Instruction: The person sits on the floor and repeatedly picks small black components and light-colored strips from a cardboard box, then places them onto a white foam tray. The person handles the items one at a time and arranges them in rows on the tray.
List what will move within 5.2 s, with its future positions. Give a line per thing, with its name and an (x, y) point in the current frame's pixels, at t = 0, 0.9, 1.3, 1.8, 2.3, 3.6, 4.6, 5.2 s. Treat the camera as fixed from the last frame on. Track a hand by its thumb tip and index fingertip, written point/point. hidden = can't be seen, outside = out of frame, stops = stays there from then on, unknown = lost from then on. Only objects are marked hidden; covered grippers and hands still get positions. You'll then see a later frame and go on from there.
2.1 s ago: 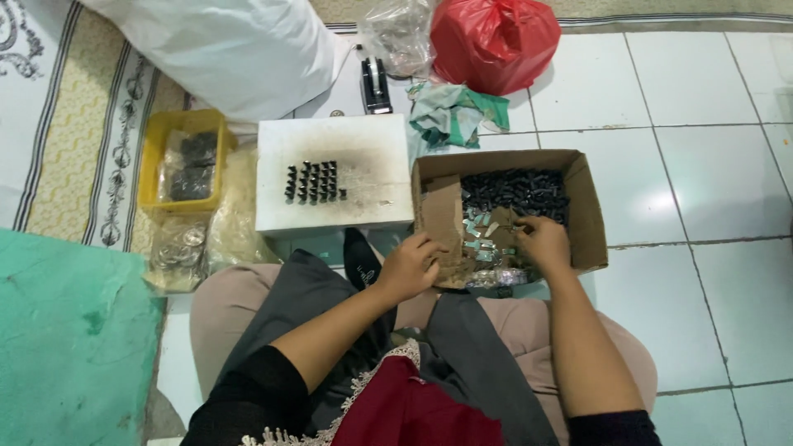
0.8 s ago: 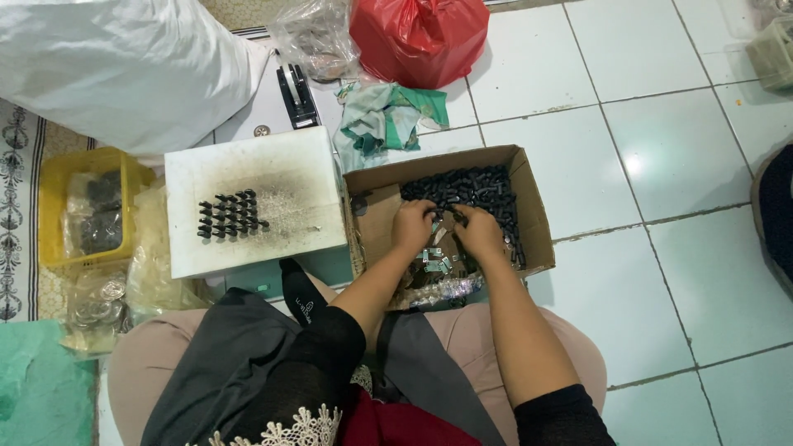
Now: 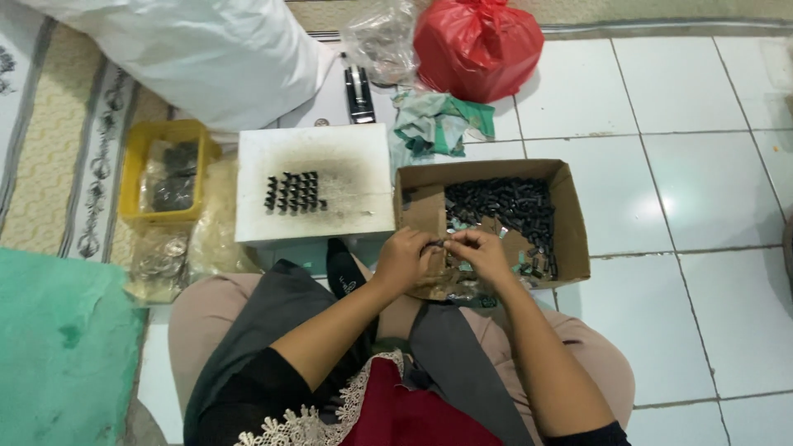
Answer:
small black plastic component: (444, 243) (322, 253) (324, 251) (326, 256) (326, 243) (323, 207) (320, 189) (316, 200)
small light-colored strip: (434, 244) (362, 242) (368, 241) (373, 248) hidden hidden hidden hidden
left hand: (434, 247)/(435, 241) (365, 250)/(362, 237) (369, 249)/(366, 237) (375, 253)/(372, 242) (362, 240)/(360, 230) (370, 243)/(368, 235) (382, 252)/(382, 245) (384, 255)/(383, 249)
right hand: (444, 245)/(448, 240) (364, 240)/(367, 241) (371, 241)/(372, 239) (369, 250)/(369, 245) (367, 235)/(371, 227) (368, 207)/(362, 200) (360, 187)/(354, 186) (353, 202)/(354, 193)

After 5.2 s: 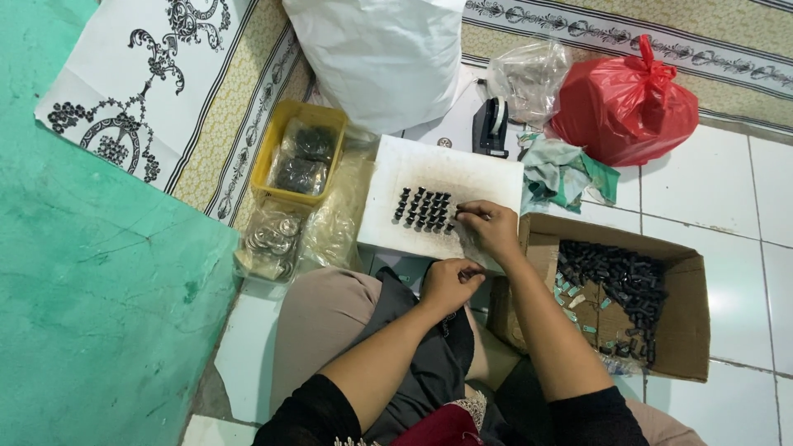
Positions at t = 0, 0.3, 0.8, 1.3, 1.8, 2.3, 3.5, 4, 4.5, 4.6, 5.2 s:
small black plastic component: hidden hidden hidden hidden hidden hidden (584, 300) (573, 299) (496, 304) (479, 298) (472, 266)
small light-colored strip: hidden hidden hidden hidden hidden hidden hidden (554, 292) (485, 300) (468, 297) (462, 262)
left hand: (480, 276)/(478, 270) (480, 274)/(477, 268) (480, 273)/(479, 271) (480, 274)/(479, 272) (479, 275)/(480, 269) (481, 302)/(487, 287) (535, 282)/(534, 282) (546, 297)/(550, 290) (482, 305)/(490, 286) (466, 298)/(469, 283) (457, 271)/(455, 260)
right hand: (458, 215)/(460, 207) (456, 218)/(457, 210) (458, 219)/(458, 210) (463, 221)/(462, 212) (470, 220)/(468, 210) (585, 292)/(586, 283) (575, 305)/(573, 293) (570, 297)/(569, 290) (487, 302)/(487, 300) (470, 295)/(474, 292) (477, 265)/(478, 265)

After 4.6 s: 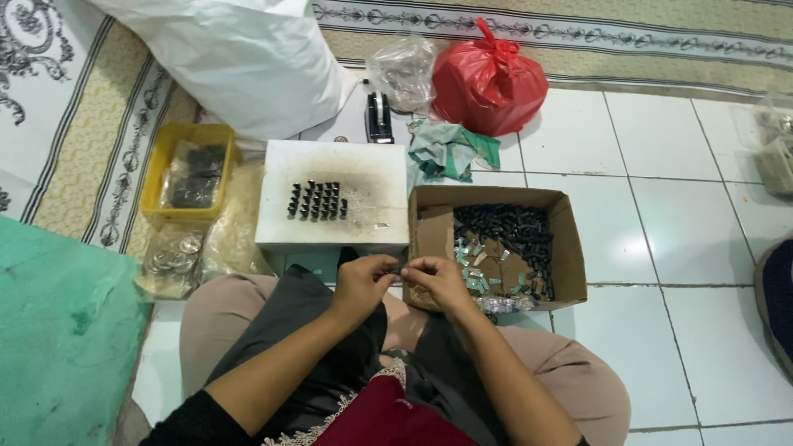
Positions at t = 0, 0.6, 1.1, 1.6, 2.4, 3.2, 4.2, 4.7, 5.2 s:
small black plastic component: (404, 270) (372, 239) (377, 248) (373, 241) (360, 188) (360, 192) (364, 206) stops
small light-colored strip: (396, 273) (388, 243) (395, 251) hidden hidden hidden hidden hidden hidden
left hand: (395, 274)/(395, 259) (384, 252)/(382, 243) (395, 255)/(393, 247) (389, 247)/(390, 239) (398, 247)/(398, 242) (399, 249)/(398, 243) (405, 263)/(409, 256) (459, 275)/(463, 272) (464, 268)/(466, 262)
right hand: (399, 270)/(404, 268) (397, 240)/(399, 241) (401, 251)/(403, 247) (394, 247)/(398, 238) (387, 197)/(387, 192) (384, 203)/(381, 197) (453, 226)/(452, 216) (500, 267)/(505, 260) (473, 258)/(475, 255)

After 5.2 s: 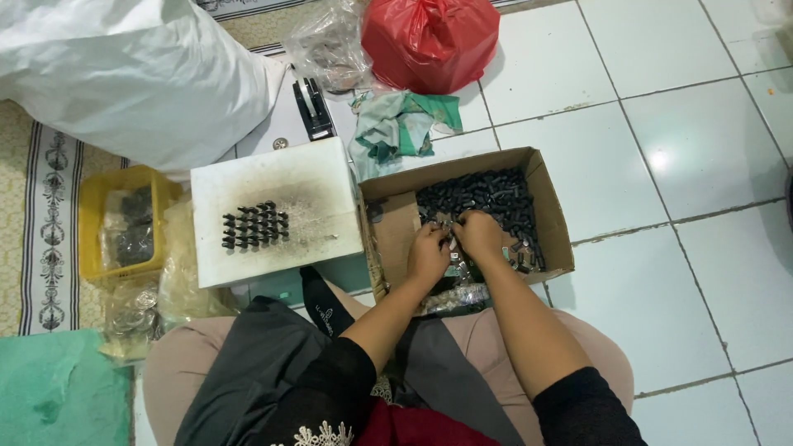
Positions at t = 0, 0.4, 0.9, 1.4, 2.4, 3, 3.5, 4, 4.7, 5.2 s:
small black plastic component: (457, 219) (452, 219) (408, 259) (348, 300) (339, 292) (321, 274) (319, 224) (305, 211) (303, 223) (303, 223)
small light-colored strip: hidden (440, 225) (407, 245) (365, 284) (370, 272) hidden hidden hidden hidden hidden
left hand: (444, 243)/(446, 236) (439, 231)/(437, 221) (407, 245)/(404, 238) (368, 290)/(367, 280) (369, 273)/(370, 265) (351, 261)/(351, 250) (371, 260)/(365, 246) (375, 256)/(375, 251) (374, 257)/(373, 251) (377, 275)/(381, 265)
right hand: (456, 228)/(460, 223) (453, 224)/(457, 219) (417, 250)/(420, 244) (368, 283)/(373, 274) (377, 267)/(376, 268) (361, 257)/(362, 246) (356, 211)/(361, 203) (344, 202)/(342, 196) (356, 206)/(348, 197) (490, 235)/(488, 227)

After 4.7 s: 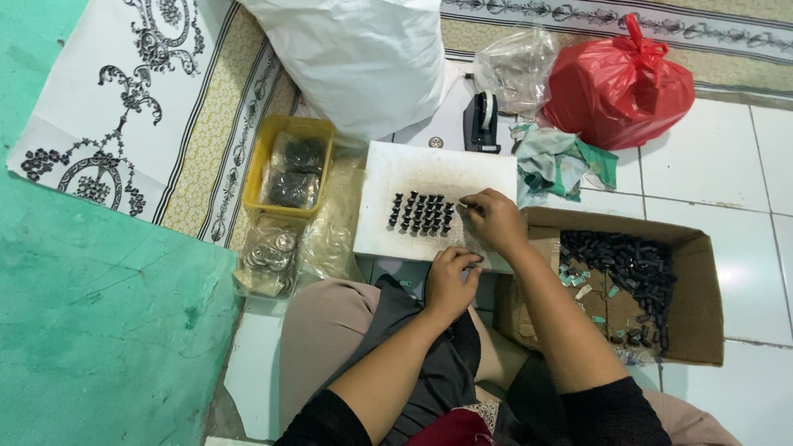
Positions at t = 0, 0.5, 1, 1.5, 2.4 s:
small black plastic component: hidden hidden (563, 279) (552, 279) (533, 278)
left hand: (477, 266)/(477, 260) (476, 283)/(483, 276) (540, 302)/(543, 296) (537, 280)/(542, 276) (512, 282)/(516, 280)
right hand: (471, 213)/(466, 202) (583, 285)/(581, 276) (569, 292)/(562, 276) (554, 287)/(549, 277) (536, 279)/(539, 278)

